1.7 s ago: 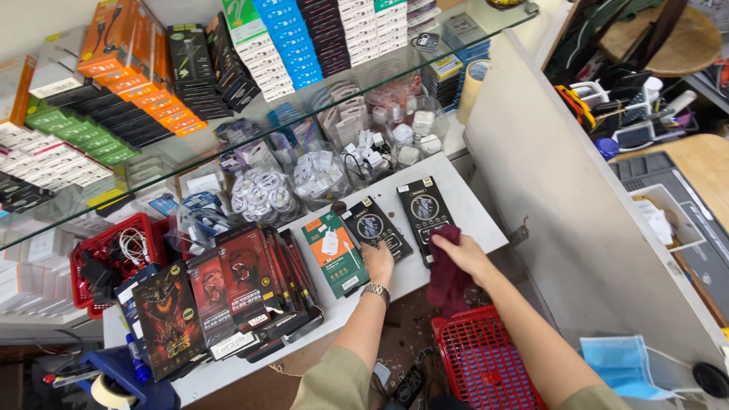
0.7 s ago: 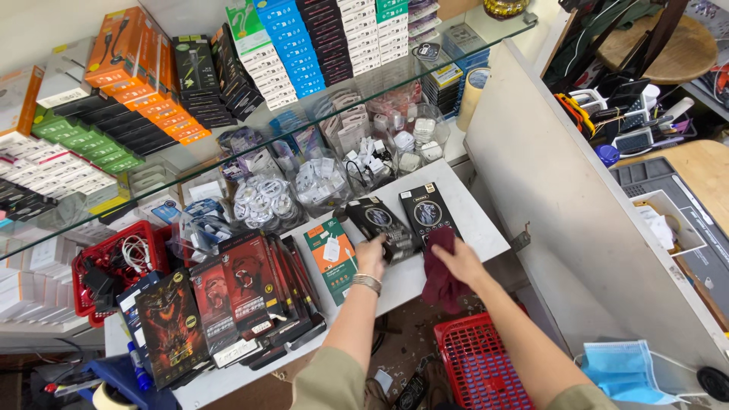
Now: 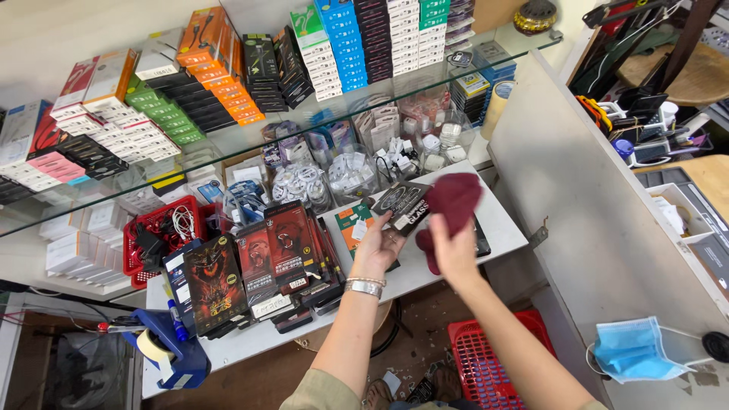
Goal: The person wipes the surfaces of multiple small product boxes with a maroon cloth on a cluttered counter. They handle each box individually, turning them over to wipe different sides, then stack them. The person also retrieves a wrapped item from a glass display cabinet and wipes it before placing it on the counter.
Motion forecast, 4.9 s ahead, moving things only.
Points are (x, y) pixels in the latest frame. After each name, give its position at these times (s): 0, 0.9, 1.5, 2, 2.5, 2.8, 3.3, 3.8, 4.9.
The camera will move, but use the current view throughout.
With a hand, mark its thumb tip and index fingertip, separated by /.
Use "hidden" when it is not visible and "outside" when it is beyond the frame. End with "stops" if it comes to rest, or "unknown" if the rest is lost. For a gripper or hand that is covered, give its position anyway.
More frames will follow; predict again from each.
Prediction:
maroon cloth: (449, 211) (404, 248) (395, 221) (434, 238) (432, 243) (405, 241) (413, 271) (398, 211) (391, 267)
black screen protector box: (403, 206) (382, 251) (383, 233) (397, 234) (362, 199) (371, 205) (368, 217) (379, 232) (344, 217)
left hand: (390, 213)/(397, 214) (394, 259)/(392, 249) (392, 251)/(375, 221) (396, 249)/(375, 222) (353, 211)/(343, 202) (363, 219)/(366, 215) (367, 205)/(351, 203) (358, 216)/(380, 218) (317, 202)/(333, 196)
right hand: (435, 214)/(444, 195) (392, 236)/(411, 203) (403, 220)/(420, 191) (444, 190)/(434, 192) (438, 206)/(432, 216) (415, 187)/(423, 181) (373, 244)/(381, 215) (380, 206)/(392, 186) (391, 225)/(395, 219)

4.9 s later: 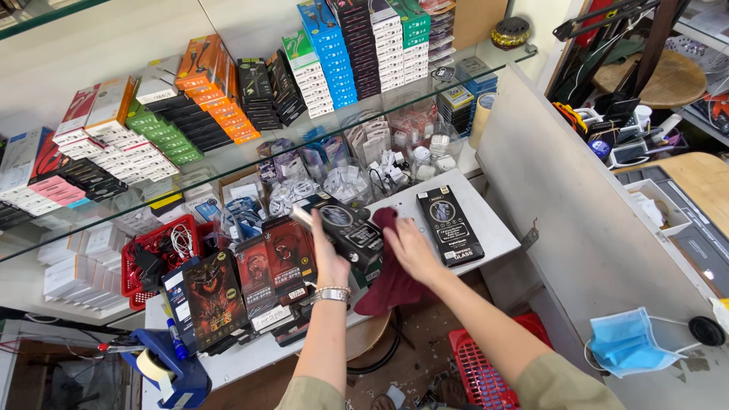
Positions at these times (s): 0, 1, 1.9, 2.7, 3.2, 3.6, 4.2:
maroon cloth: (388, 273) (405, 246) stops
black screen protector box: (342, 228) (442, 227) stops
bunch of thin black screen protector packs: hidden hidden outside outside outside outside (420, 398)
left hand: (315, 210)/(331, 204) (426, 233)/(418, 229) (399, 262)/(408, 260) (408, 399)/(408, 390) (408, 406)/(397, 398) (412, 400)/(402, 391) (406, 394)/(394, 385)
right hand: (387, 231)/(391, 225) (453, 220)/(463, 205) (413, 262)/(409, 257) (438, 397)/(434, 390) outside (437, 402)/(434, 403) (435, 408)/outside

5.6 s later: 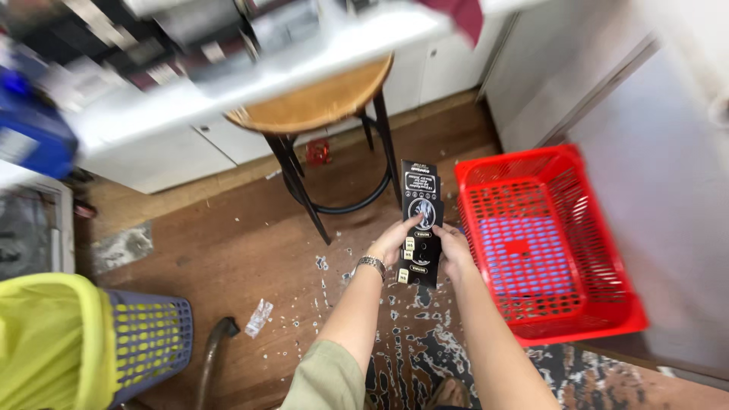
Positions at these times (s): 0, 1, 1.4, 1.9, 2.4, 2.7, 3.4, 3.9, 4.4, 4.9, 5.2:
bunch of thin black screen protector packs: (420, 223) (418, 32) outside outside outside outside outside outside outside outside outside
left hand: (421, 214)/(429, 220) outside outside outside outside outside (473, 0)/outside outside outside outside outside
right hand: (434, 227)/(430, 222) (451, 29)/(453, 34) outside outside outside outside outside outside outside outside outside

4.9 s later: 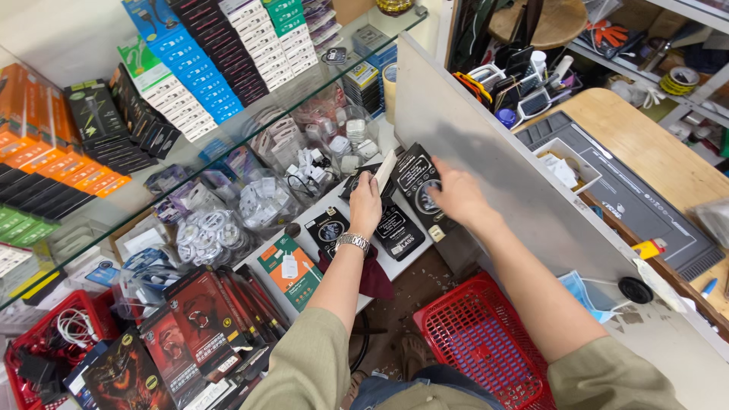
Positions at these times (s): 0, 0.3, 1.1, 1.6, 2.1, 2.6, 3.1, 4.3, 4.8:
stack of black screen protector boxes: (398, 231) (398, 231) (398, 231) (398, 231) (398, 231) (394, 213) (401, 163) (193, 303) outside
black screen protector box: (374, 178) (372, 183) (368, 187) (372, 182) (357, 179) (336, 170) (353, 181) (368, 218) (368, 218)
bunch of thin black screen protector packs: (425, 191) (421, 204) (411, 204) (392, 193) (366, 191) (348, 182) (362, 184) hidden hidden
left hand: (374, 178)/(373, 178) (379, 185)/(377, 188) (381, 193)/(378, 196) (368, 182)/(366, 185) (343, 183)/(342, 186) (321, 177)/(322, 181) (341, 189)/(340, 193) (171, 342)/(180, 327) outside
right hand: (431, 190)/(438, 156) (424, 201)/(423, 176) (408, 197)/(421, 177) (403, 180)/(412, 168) (379, 180)/(387, 167) (392, 189)/(405, 174) (410, 185)/(414, 176) (214, 304)/(216, 297) outside/(135, 407)

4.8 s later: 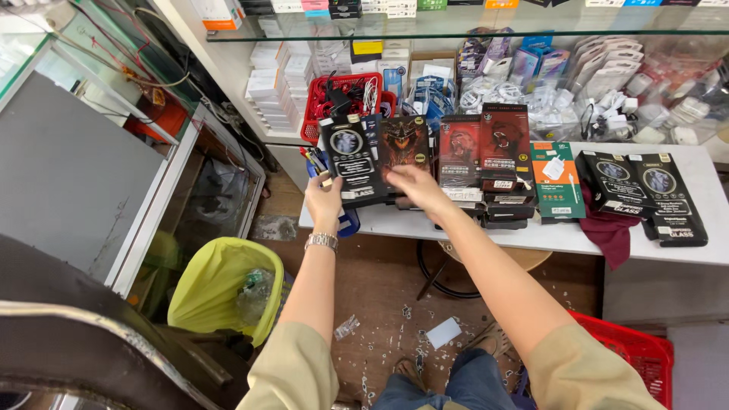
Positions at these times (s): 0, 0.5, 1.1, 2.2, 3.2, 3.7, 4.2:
maroon cloth: (608, 233) (608, 233) (608, 233) (597, 224) (598, 217) (600, 203) (600, 203)
black screen protector box: (615, 182) (615, 182) (598, 196) (640, 209) (657, 204) (642, 219) (646, 173)
black screen protector box: (667, 197) (667, 197) (667, 197) (667, 197) (667, 197) (662, 256) hidden
left hand: (339, 179)/(329, 176) (382, 145)/(378, 142) (573, 193)/(562, 193) (591, 201)/(584, 196) (512, 199)/(491, 192) (621, 228)/(616, 234) (622, 192)/(608, 190)
right hand: (389, 177)/(391, 171) (426, 167)/(422, 164) (625, 189)/(612, 190) (659, 226)/(672, 215) (589, 202)/(605, 181) (654, 231)/(646, 241) (659, 184)/(655, 177)

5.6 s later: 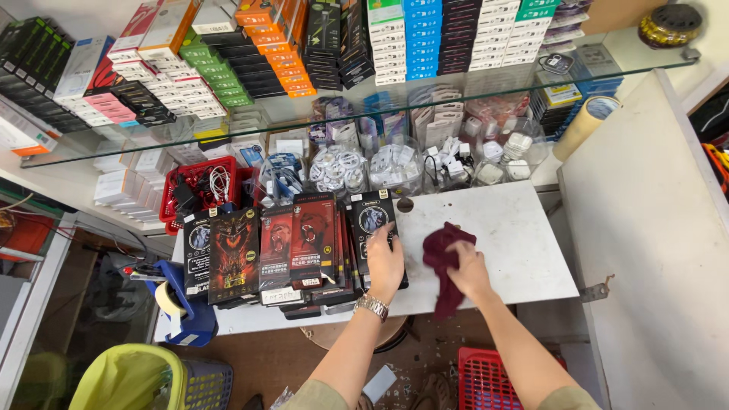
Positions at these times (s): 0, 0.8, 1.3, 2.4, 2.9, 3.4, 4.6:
maroon cloth: (447, 262) (405, 220) (356, 230) (356, 230) hidden hidden hidden
left hand: (396, 238)/(391, 224) (370, 219)/(372, 211) (371, 245)/(376, 241) outside outside outside outside
right hand: (446, 269)/(447, 247) (412, 198)/(421, 188) (395, 241)/(397, 231) outside outside outside outside

